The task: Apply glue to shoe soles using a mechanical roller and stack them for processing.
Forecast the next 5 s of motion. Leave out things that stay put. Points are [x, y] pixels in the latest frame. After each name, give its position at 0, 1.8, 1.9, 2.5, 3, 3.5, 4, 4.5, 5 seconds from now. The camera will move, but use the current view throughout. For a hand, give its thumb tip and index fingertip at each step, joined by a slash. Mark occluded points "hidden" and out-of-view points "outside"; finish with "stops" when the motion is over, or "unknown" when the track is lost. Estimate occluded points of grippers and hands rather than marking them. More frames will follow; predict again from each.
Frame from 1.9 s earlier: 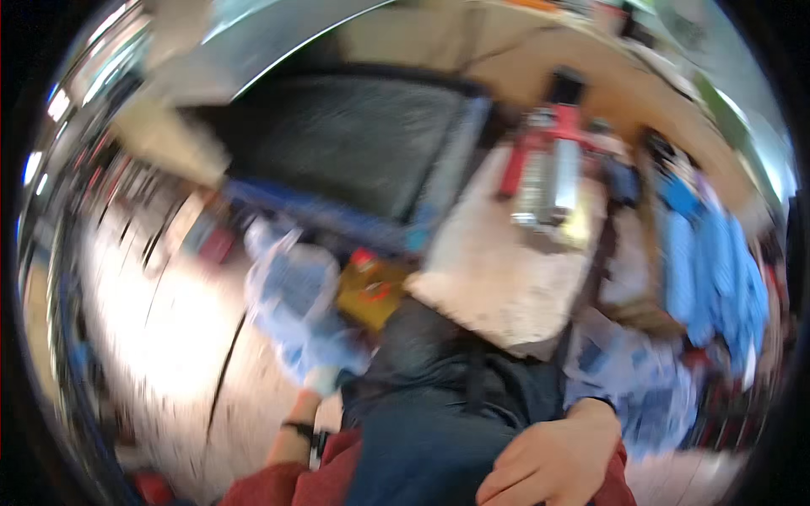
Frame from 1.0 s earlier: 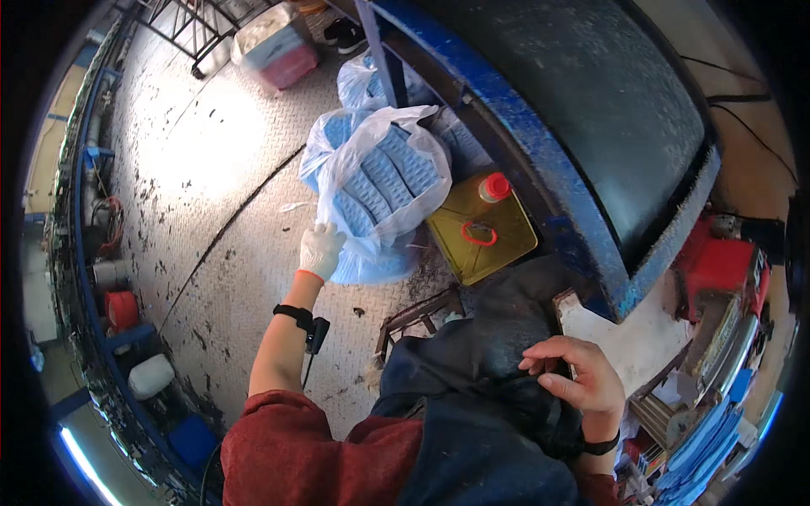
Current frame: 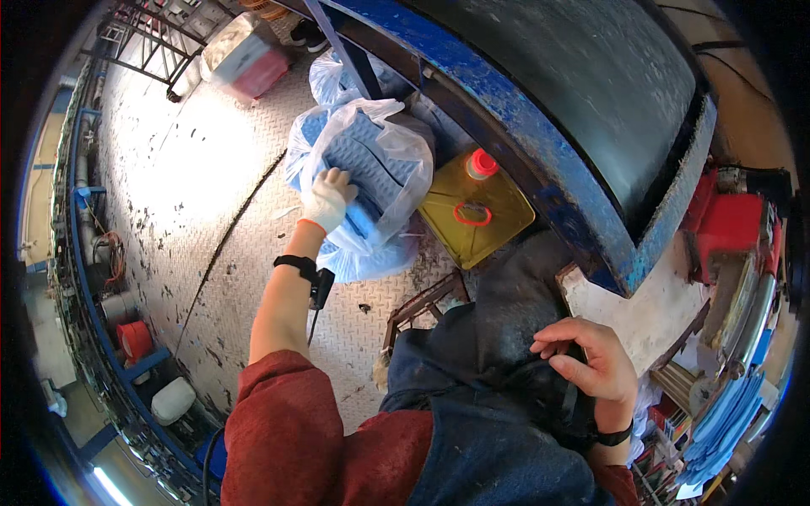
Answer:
left hand: [345, 195]/[352, 186] [340, 203]/[355, 195] [346, 206]/[359, 199] [339, 226]/[359, 209] [332, 226]/[348, 211] [347, 238]/[362, 223] [343, 253]/[366, 222] [342, 255]/[363, 225] [342, 243]/[356, 210]
right hand: [551, 362]/[542, 336] [555, 349]/[546, 325] [558, 346]/[548, 322] [543, 346]/[534, 322] [543, 347]/[535, 322] [541, 348]/[531, 324] [545, 345]/[537, 320] stops

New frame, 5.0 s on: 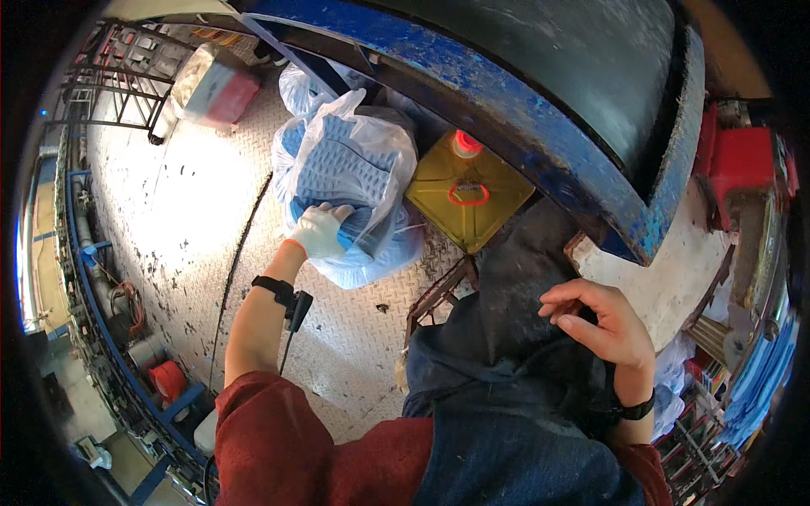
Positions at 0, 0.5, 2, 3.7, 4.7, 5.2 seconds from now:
stack of blue soles: [332, 221] [350, 222] [330, 199] [634, 336] [616, 309] [629, 289]
left hand: [341, 247]/[349, 211] [352, 245]/[361, 210] [257, 224]/[286, 187] [580, 250]/[633, 267] [594, 273]/[595, 256] [668, 236]/[653, 180]
right hand: [560, 321]/[547, 297] [387, 253]/[374, 221] [430, 242]/[439, 244] [637, 372]/[657, 311] [595, 349]/[634, 281] [662, 292]/[664, 253]

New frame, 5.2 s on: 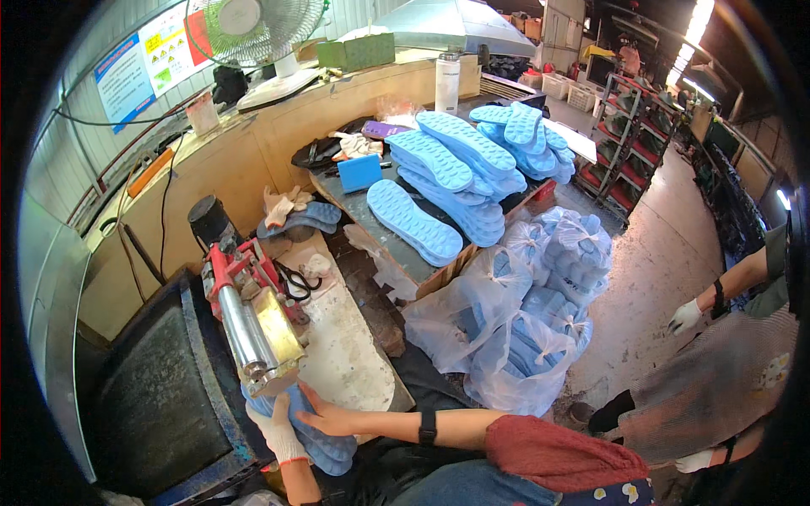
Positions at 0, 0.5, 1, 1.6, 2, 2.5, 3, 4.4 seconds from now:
stack of blue soles: [310, 430] [296, 409] [283, 420] [265, 415] stops
left hand: [275, 398]/[251, 396] [289, 402]/[257, 403] [292, 446]/[284, 446] outside outside outside outside outside
right hand: [296, 420]/[299, 388] [293, 416]/[290, 394] outside outside [346, 447]/[341, 440] [297, 453]/[302, 444] [293, 461]/[298, 452] [292, 469]/[299, 461]

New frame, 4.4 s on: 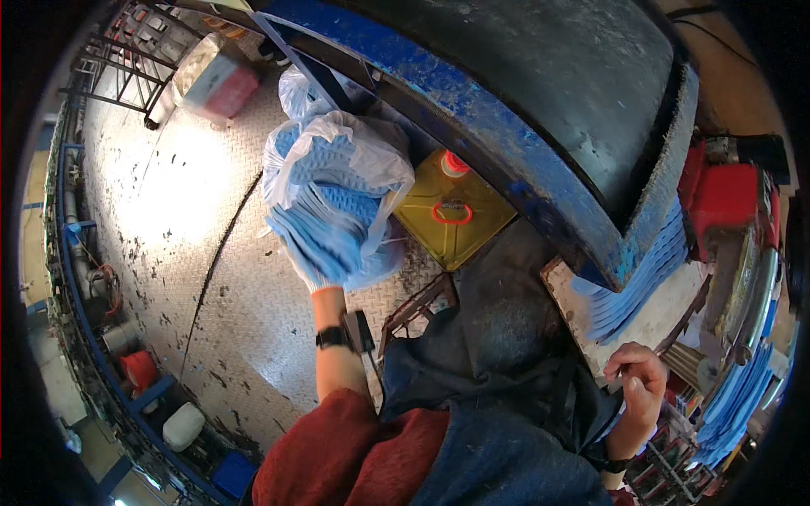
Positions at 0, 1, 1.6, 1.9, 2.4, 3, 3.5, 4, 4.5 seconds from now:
stack of blue soles: [319, 234] [546, 298] [546, 301] [558, 308] [624, 382] [652, 333] [662, 313] [655, 316] [675, 350]
left hand: [295, 249]/[298, 236] [435, 245]/[448, 210] [435, 264]/[457, 232] [445, 275]/[473, 244] [603, 417]/[599, 343] [663, 317]/[650, 292] [643, 317]/[659, 267] [634, 295]/[652, 263] [627, 343]/[646, 307]
right hand: [631, 383]/[617, 358] [625, 381]/[633, 390] [606, 388]/[629, 372] [600, 377]/[609, 395] [601, 420]/[630, 397] [643, 337]/[665, 333] [646, 339]/[672, 324] [654, 341]/[667, 336] unknown

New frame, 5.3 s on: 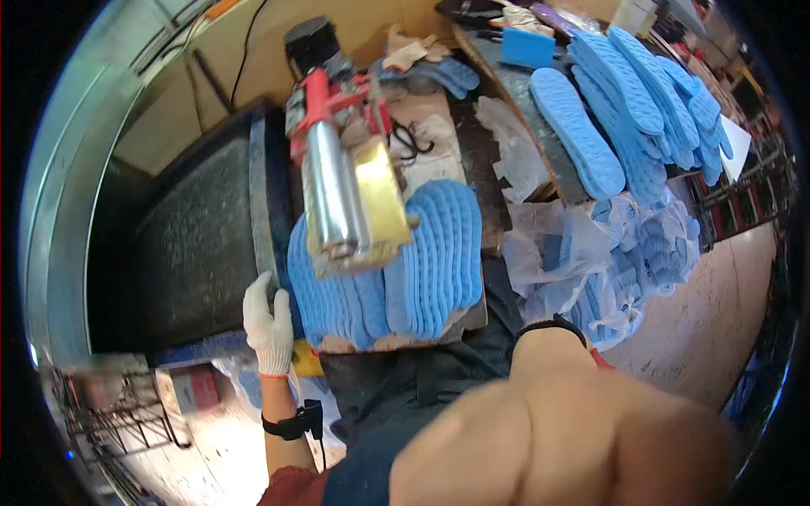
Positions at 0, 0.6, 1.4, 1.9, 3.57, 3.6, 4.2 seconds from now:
blue shoe sole: hidden hidden hidden hidden [325, 174] [325, 173] [299, 306]
left hand: [284, 289]/[275, 271] [292, 277]/[282, 258] [297, 272]/[288, 256] [292, 269]/[277, 251] [314, 196]/[322, 174] [313, 197]/[322, 175] [289, 278]/[307, 229]
right hand: outside [411, 97]/[406, 94] [422, 93]/[420, 88] [441, 193]/[441, 192] [429, 252]/[426, 254] [429, 252]/[426, 254] [426, 261]/[421, 262]

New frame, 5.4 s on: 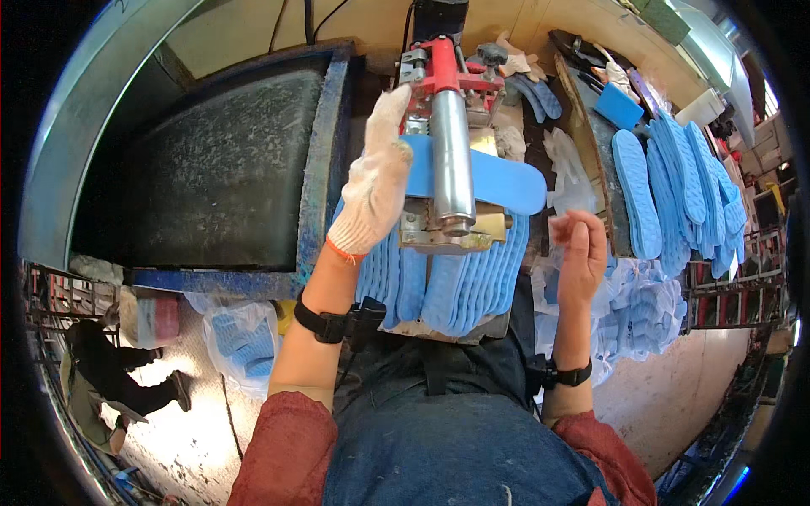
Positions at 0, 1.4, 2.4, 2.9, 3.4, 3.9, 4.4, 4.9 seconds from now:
blue shoe sole: [471, 173] [216, 222] stops
blue shoe sole: hidden [439, 295] [512, 176] [442, 166] [332, 247] [225, 177] [217, 182] [217, 182]
blue shoe sole: hidden hidden hidden hidden hidden [454, 274] [498, 162] [419, 172]
left hand: [397, 145]/[400, 94] [220, 272]/[214, 250] [306, 218]/[309, 171] [364, 155]/[374, 121] [272, 224]/[315, 201] [195, 162]/[208, 166] [347, 172]/[348, 114] [375, 170]/[374, 137]
right hand: [560, 228]/[559, 210] [410, 250]/[419, 221] [549, 164]/[539, 158] [509, 235]/[510, 228] [453, 253]/[458, 233] [470, 243]/[472, 230] [540, 190]/[530, 161] [445, 261]/[444, 259]

